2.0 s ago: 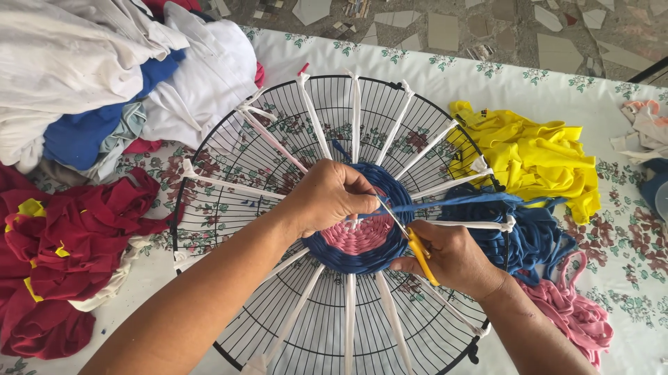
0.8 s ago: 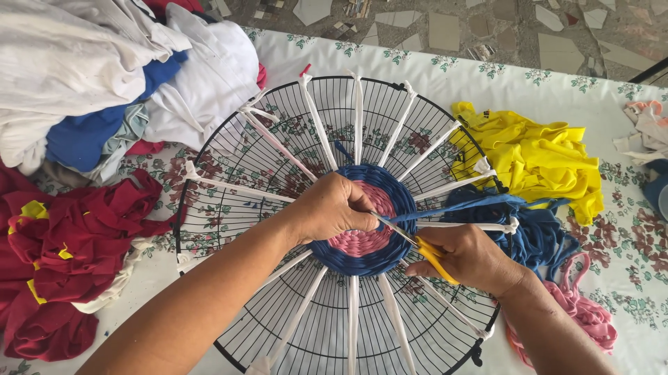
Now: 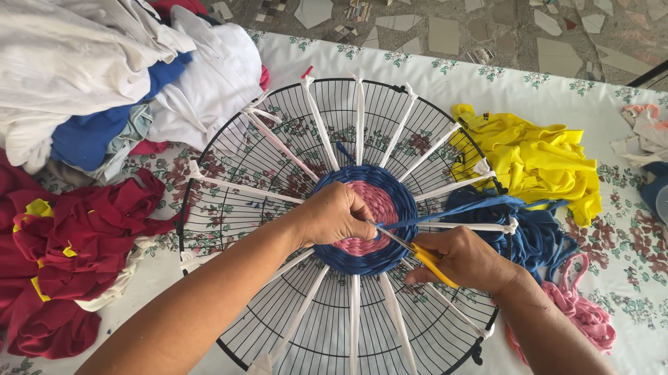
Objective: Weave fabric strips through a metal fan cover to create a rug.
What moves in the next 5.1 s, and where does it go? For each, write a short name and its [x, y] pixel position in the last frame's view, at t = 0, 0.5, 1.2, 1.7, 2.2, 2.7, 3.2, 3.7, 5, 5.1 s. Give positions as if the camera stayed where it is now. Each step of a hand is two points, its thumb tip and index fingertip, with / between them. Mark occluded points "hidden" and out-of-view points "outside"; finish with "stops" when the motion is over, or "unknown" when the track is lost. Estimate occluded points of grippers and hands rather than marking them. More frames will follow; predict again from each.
yellow-handled scissors: [412, 249] [411, 249] [408, 202] [397, 213] [380, 232] [408, 219] [419, 239] [408, 233] [412, 240] [412, 240]
long blue fabric strip: [444, 214] [444, 213] [375, 218] [367, 218] [355, 231] [361, 232] [396, 223] [387, 226] [396, 224] [396, 224]
left hand: [373, 235]/[373, 232] [372, 236]/[373, 231] [378, 224]/[375, 215] [369, 221]/[365, 219] [362, 216]/[350, 197] [364, 224]/[356, 199] [361, 231]/[368, 195] [366, 229]/[371, 200] [369, 230]/[360, 207] [370, 229]/[361, 206]
right hand: [409, 280]/[411, 257] [406, 282]/[406, 259] [379, 226]/[383, 197] [374, 220]/[385, 193] [375, 230]/[377, 200] [387, 239]/[382, 205] [426, 276]/[413, 227] [414, 270]/[406, 223] [413, 276]/[410, 239] [413, 276]/[410, 240]

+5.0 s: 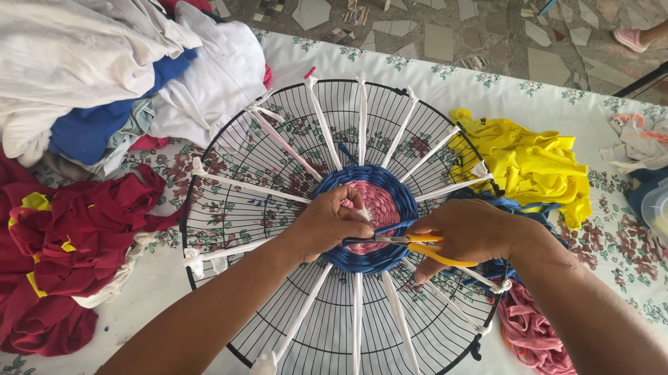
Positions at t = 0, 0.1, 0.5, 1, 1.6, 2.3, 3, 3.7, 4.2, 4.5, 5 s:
yellow-handled scissors: [411, 242] [412, 242] [413, 242] [538, 232] [525, 253] stops
long blue fabric strip: [395, 226] [395, 226] [395, 225] [411, 222] [398, 234] [376, 252] [370, 253] [352, 246] [370, 244] [362, 252] [369, 241]
woven blue fabric strip end: [347, 153] [347, 153] [347, 153] [347, 153] [347, 153] [347, 153] [347, 153] [347, 153] [347, 153] [351, 157] [360, 157]
left hand: [368, 231]/[360, 208] [369, 231]/[360, 207] [367, 231]/[357, 207] [363, 236]/[357, 214] [378, 247]/[367, 226] [372, 249]/[369, 228] [368, 246]/[371, 240] [350, 233]/[360, 235] [341, 215]/[341, 223] [339, 224]/[340, 226] [330, 209]/[331, 216]
right hand: [412, 278]/[408, 241] [411, 278]/[408, 242] [415, 278]/[403, 237] [520, 253]/[556, 217] [399, 269]/[398, 248] [389, 244]/[378, 239] [383, 246]/[397, 197] [363, 238]/[360, 187] [362, 148]/[359, 142] [351, 148]/[359, 153] [359, 144]/[358, 137]

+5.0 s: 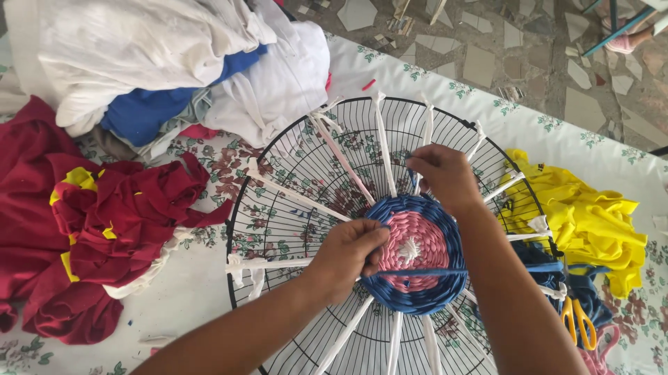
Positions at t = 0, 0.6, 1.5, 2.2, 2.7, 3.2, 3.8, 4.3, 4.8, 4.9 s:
long blue fabric strip: [423, 272] [392, 224] [439, 223] [441, 238] [439, 243] [434, 235] [427, 235] [424, 233] [438, 200] [432, 226]
woven blue fabric strip end: [416, 179] [419, 189] [422, 199] [434, 194] [424, 198] [421, 191] [425, 184] [429, 185] [434, 192] [435, 192]
left hand: [384, 231]/[383, 238] [415, 191]/[412, 187] [417, 183]/[414, 173] [419, 194]/[428, 178] [418, 191]/[415, 185] [410, 184]/[412, 169] [412, 181]/[410, 149] [414, 185]/[419, 153] [422, 191]/[414, 165] [423, 194]/[418, 166]
right hand: [414, 164]/[413, 157] [416, 192]/[420, 183] [450, 185]/[448, 183] [438, 190]/[444, 181] [422, 201]/[427, 189] [438, 193]/[436, 188] [424, 189]/[428, 185] [423, 187]/[423, 184] [433, 189]/[437, 187] [432, 189]/[437, 188]

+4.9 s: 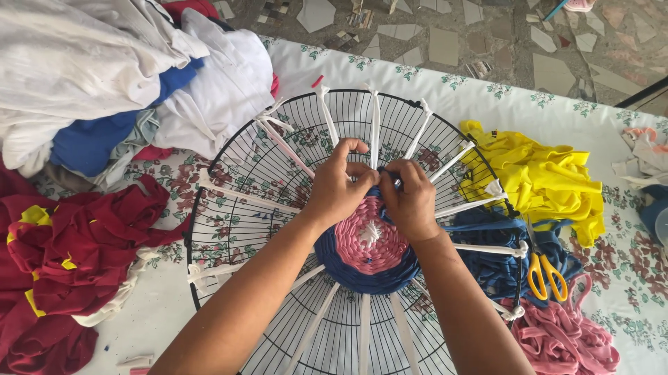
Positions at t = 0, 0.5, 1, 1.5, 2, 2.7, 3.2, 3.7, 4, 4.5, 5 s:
long blue fabric strip: [388, 208] [383, 217] [382, 219] [381, 213] [384, 213] [380, 213] [386, 214] [384, 215] [379, 193] [374, 191] [378, 186]
woven blue fabric strip end: [379, 174] [378, 176] [376, 176] [376, 173] [380, 175] [375, 179] [369, 181] [367, 182] [362, 174] stops
left hand: [374, 179]/[365, 153] [373, 175]/[378, 170] [373, 170]/[377, 170] [372, 174]/[373, 170] [377, 177]/[378, 171] [376, 175]/[373, 177] [361, 176]/[364, 178] [362, 179]/[363, 172] [353, 167]/[356, 164] [355, 172]/[357, 163] [355, 174]/[357, 173]
right hand: [384, 173]/[387, 171] [384, 178]/[382, 179] [381, 176]/[381, 175] [382, 175]/[382, 169] [387, 174]/[386, 168] [380, 183]/[380, 179] [380, 177]/[376, 175] [374, 176]/[371, 174] [377, 175]/[372, 174] [369, 176]/[363, 164] [389, 180]/[387, 178]

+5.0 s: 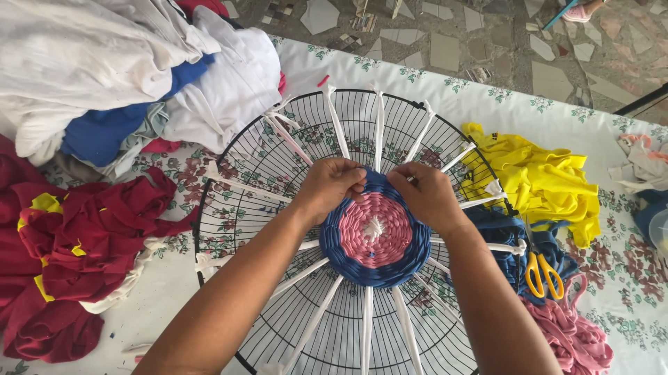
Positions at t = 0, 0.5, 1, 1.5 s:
long blue fabric strip: [384, 185] [398, 189] [398, 188] [393, 185]
woven blue fabric strip end: [366, 174] [383, 176] [388, 176] [387, 179]
left hand: [362, 173]/[363, 171] [383, 186]/[381, 182] [394, 193]/[386, 162] [394, 185]/[395, 188]
right hand: [395, 179]/[394, 178] [409, 200]/[407, 191] [407, 195]/[399, 194] [406, 187]/[395, 186]

